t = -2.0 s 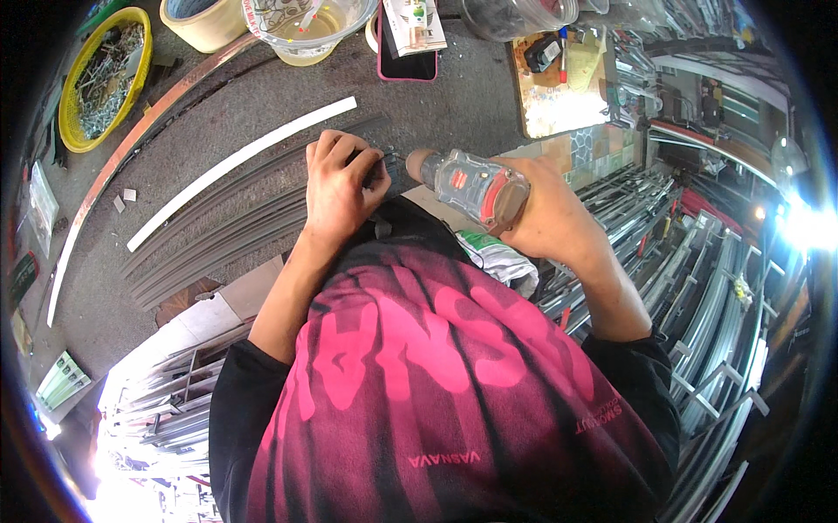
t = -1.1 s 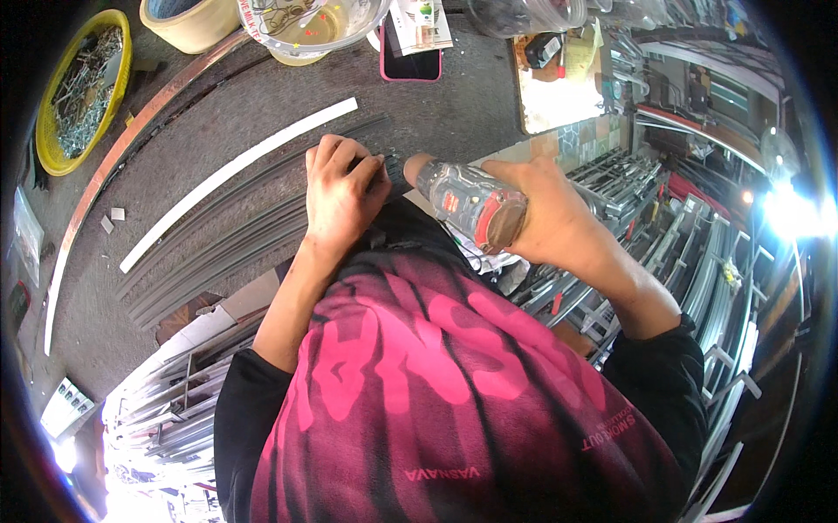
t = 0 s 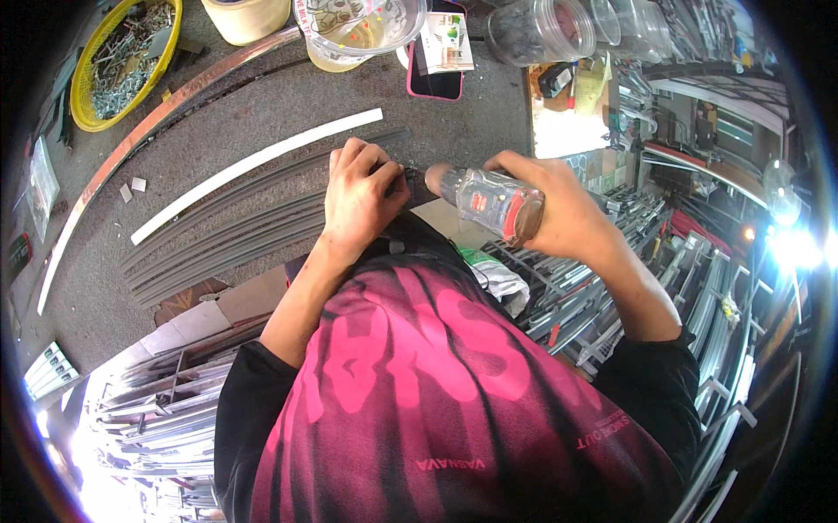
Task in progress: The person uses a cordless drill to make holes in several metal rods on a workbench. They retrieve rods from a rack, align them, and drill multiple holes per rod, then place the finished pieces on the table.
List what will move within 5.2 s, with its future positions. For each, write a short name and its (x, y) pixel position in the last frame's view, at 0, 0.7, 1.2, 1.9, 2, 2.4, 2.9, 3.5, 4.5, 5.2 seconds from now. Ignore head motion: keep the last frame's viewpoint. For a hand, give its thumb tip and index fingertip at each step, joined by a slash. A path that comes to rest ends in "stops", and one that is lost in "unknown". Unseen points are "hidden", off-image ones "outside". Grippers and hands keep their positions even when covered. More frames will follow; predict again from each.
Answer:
grey and red cordless drill: (487, 199) (480, 193) (483, 189) (504, 192) (503, 193) (488, 185) (530, 191) (544, 197) (485, 210) (474, 253)
dark grey metal rod: (266, 239) (268, 246) (263, 236) (268, 243) (266, 247) (277, 243) (284, 249) (284, 244) (265, 226) (280, 250)
left hand: (398, 183)/(399, 174) (396, 185)/(398, 173) (394, 176)/(393, 164) (387, 169)/(385, 167) (378, 169)/(376, 167) (382, 147)/(378, 143) (356, 221)/(351, 212) (354, 185)/(350, 176) (210, 238)/(192, 239) (331, 209)/(332, 186)
right hand: (500, 227)/(491, 173) (489, 233)/(484, 171) (487, 232)/(490, 173) (485, 228)/(502, 178) (485, 229)/(499, 185) (479, 217)/(498, 188) (509, 223)/(525, 196) (524, 232)/(532, 210) (472, 245)/(507, 215) (465, 290)/(495, 257)

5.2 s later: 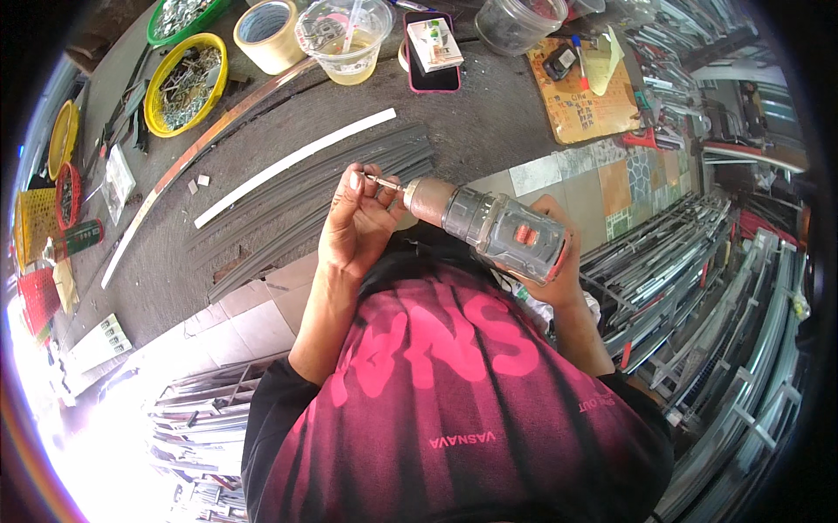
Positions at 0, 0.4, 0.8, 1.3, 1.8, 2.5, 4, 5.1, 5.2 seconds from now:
grey and red cordless drill: (491, 225) (497, 224) (501, 221) (495, 228) (513, 219) (506, 225) (511, 220) (496, 234) (497, 233)
dark grey metal rod: hidden hidden hidden hidden (311, 227) (313, 221) (311, 241) (325, 236) (325, 236)
left hand: (350, 187)/(352, 170) (352, 179)/(356, 159) (365, 176)/(366, 163) (381, 187)/(393, 167) (364, 202)/(366, 182) (358, 220)/(369, 207) (341, 209)/(347, 194) (409, 185)/(431, 184) (408, 185)/(432, 183)
right hand: (486, 264)/(513, 229) (486, 259)/(518, 225) (492, 254)/(521, 223) (487, 266)/(494, 220) (496, 250)/(501, 221) (490, 253)/(497, 227) (499, 251)/(505, 220) (496, 271)/(500, 233) (497, 270)/(500, 231)

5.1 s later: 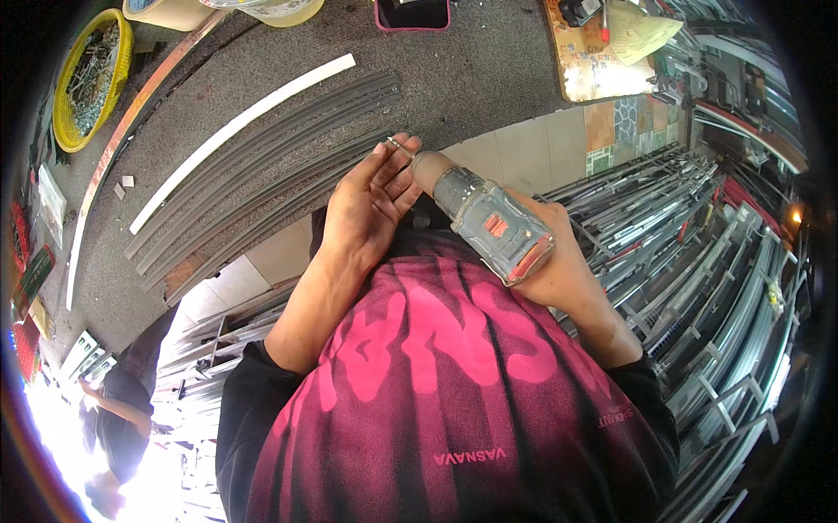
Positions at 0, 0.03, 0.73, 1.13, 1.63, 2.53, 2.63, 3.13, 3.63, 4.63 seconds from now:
grey and red cordless drill: (484, 217) (485, 216) (481, 205) (473, 208) (470, 210) (477, 188) (478, 186) (485, 179) (478, 182) (485, 178)
left hand: (375, 146)/(403, 140) (374, 145)/(404, 138) (366, 146)/(405, 136) (299, 190)/(291, 171) (295, 199)/(288, 184) (300, 193)/(291, 181) stops
right hand: (483, 262)/(490, 216) (483, 261)/(490, 214) (481, 253)/(483, 186) (477, 250)/(480, 198) (460, 264)/(471, 205) (478, 250)/(484, 180) (482, 240)/(487, 173) (491, 232)/(489, 164) (483, 246)/(485, 159) (496, 233)/(498, 161)

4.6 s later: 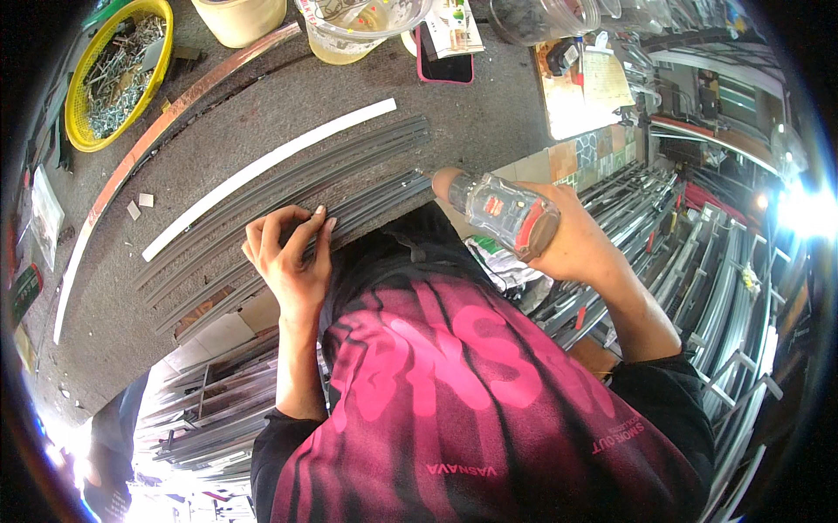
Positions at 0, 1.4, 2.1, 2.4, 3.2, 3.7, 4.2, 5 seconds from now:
grey and red cordless drill: (498, 209) (492, 224) (502, 206) (493, 217) (480, 221) (508, 231) (493, 236) (485, 233)
dark grey metal rod: (289, 243) (289, 240) (289, 239) (289, 240) (290, 255) (289, 260) (320, 277) (310, 276)
left hand: (328, 224)/(323, 210) (328, 226)/(322, 213) (328, 225)/(322, 213) (326, 226)/(320, 214) (362, 194)/(366, 183) (339, 179)/(363, 138) (354, 186)/(364, 152) (342, 204)/(360, 165)
right hand: (510, 254)/(507, 195) (507, 249)/(512, 213) (506, 233)/(482, 157) (500, 247)/(484, 182) (469, 253)/(500, 216) (486, 250)/(502, 237) (481, 263)/(490, 244) (473, 260)/(483, 240)

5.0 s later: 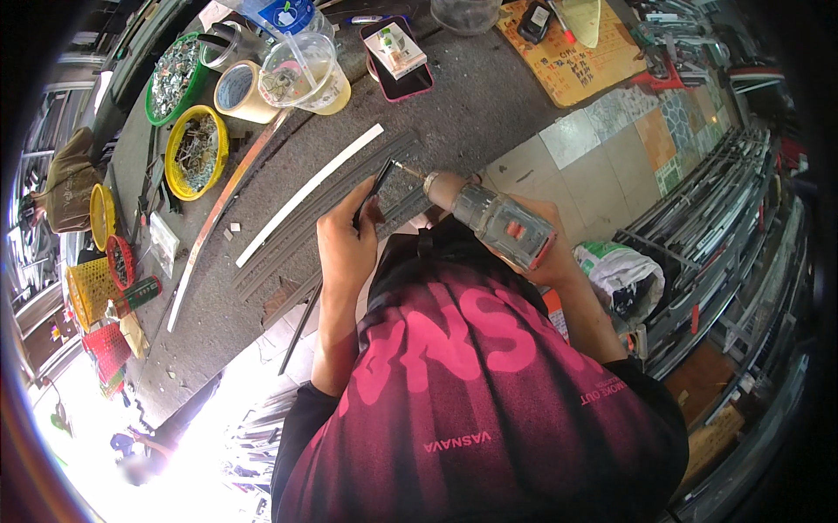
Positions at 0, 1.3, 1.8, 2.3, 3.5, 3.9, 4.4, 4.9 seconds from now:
grey and red cordless drill: (492, 216) (508, 202) (505, 202) (510, 192) (502, 227) (523, 220) (535, 209) (536, 208)
dark grey metal rod: (330, 263) (336, 239) (329, 234) (323, 232) (323, 232) (323, 232) hidden hidden
left hand: (364, 212)/(371, 180) (389, 197)/(397, 174) (392, 200)/(390, 186) (411, 165)/(414, 152) (397, 202)/(400, 191) (393, 206)/(375, 187) (382, 231)/(385, 212) (381, 228)/(380, 215)
right hand: (486, 244)/(491, 222) (498, 240)/(504, 201) (500, 229)/(503, 209) (497, 223)/(507, 203) (511, 255)/(517, 233) (520, 249)/(521, 227) (531, 236)/(534, 216) (531, 240)/(531, 217)

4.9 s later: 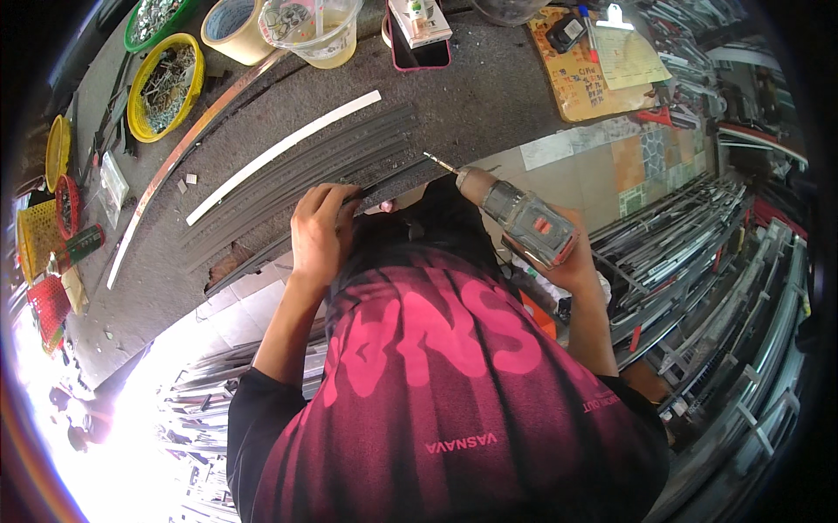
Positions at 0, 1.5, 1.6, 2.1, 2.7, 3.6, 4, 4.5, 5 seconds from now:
grey and red cordless drill: (520, 213) (503, 236) (503, 234) (499, 221) (498, 220) (479, 200) (480, 202) (478, 209) (481, 189)
left hand: (352, 203)/(355, 189) (410, 172)/(429, 179) (411, 172)/(431, 176) (394, 173)/(434, 171) (397, 185)/(427, 189) (349, 213)/(350, 197) stops
right hand: (509, 244)/(513, 221) (503, 265)/(514, 240) (501, 268)/(506, 232) (498, 256)/(508, 221) (505, 256)/(513, 203) (488, 228)/(494, 191) (487, 233)/(499, 196) (494, 231)/(493, 183) (499, 219)/(466, 154)

